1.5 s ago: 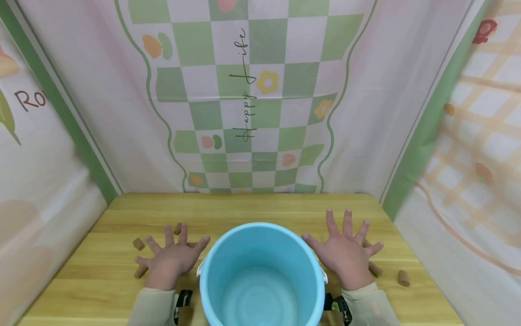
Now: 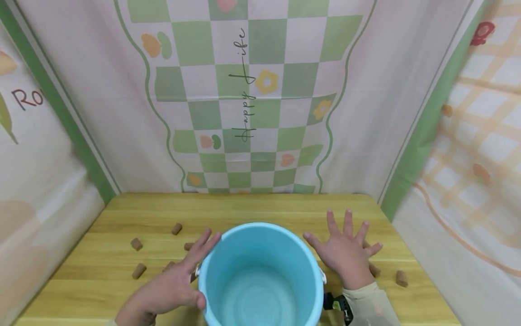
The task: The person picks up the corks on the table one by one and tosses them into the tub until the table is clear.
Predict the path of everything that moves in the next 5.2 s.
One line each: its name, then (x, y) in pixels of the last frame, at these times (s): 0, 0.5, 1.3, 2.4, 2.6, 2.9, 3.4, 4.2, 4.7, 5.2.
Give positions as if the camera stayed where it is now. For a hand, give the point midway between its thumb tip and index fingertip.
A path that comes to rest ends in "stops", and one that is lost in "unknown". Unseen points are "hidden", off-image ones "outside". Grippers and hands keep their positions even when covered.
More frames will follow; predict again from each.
right hand: (329, 223) (329, 223) (330, 223) (336, 219) (338, 217) (343, 212) (355, 208) (374, 204) (394, 207) (421, 219)

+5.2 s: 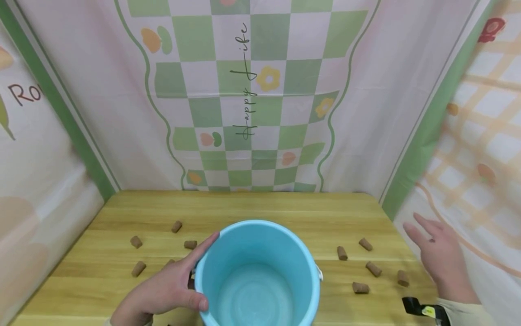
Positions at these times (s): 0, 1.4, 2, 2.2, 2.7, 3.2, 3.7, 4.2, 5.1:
brown cork: (403, 278) (403, 278) (403, 278) (403, 278) (402, 280) (406, 276) (402, 272) (401, 271) (400, 268)
right hand: (424, 219) (418, 263) (416, 273) (415, 276) (410, 275) (414, 271) (411, 270) (410, 269) (413, 264)

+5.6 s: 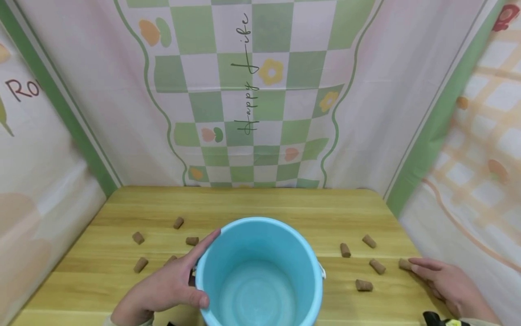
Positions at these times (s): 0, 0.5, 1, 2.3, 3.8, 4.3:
brown cork: (405, 264) (407, 259) (398, 238) (339, 233) (307, 250) (306, 248)
right hand: (421, 262) (421, 256) (415, 238) (356, 231) (325, 245) (324, 243)

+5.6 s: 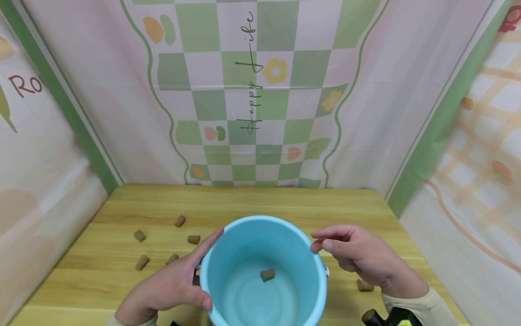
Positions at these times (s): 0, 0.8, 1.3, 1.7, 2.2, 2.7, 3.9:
right hand: (331, 240) (373, 222) (389, 221) (392, 224) (392, 229) (385, 232) (383, 237)

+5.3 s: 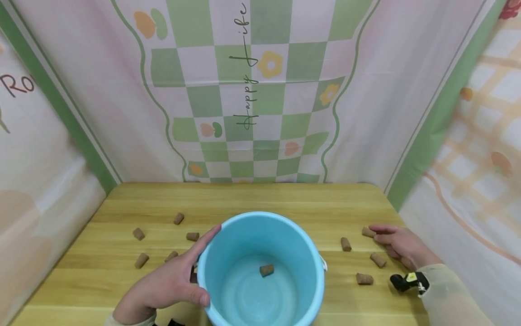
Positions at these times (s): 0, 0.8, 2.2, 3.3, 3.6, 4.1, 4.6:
brown cork: (369, 232) (370, 231) (371, 230) (378, 225) (380, 216) (358, 202) (337, 209)
right hand: (382, 233) (382, 230) (383, 228) (391, 225) (393, 215) (373, 201) (354, 207)

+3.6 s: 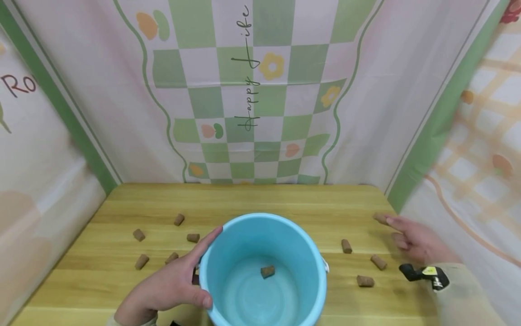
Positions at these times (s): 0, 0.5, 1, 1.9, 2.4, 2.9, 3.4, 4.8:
brown cork: (381, 218) (359, 204) (339, 211) (317, 240) (308, 250) (306, 254) (306, 254) (283, 288)
right hand: (394, 217) (374, 203) (355, 209) (335, 233) (325, 244) stops

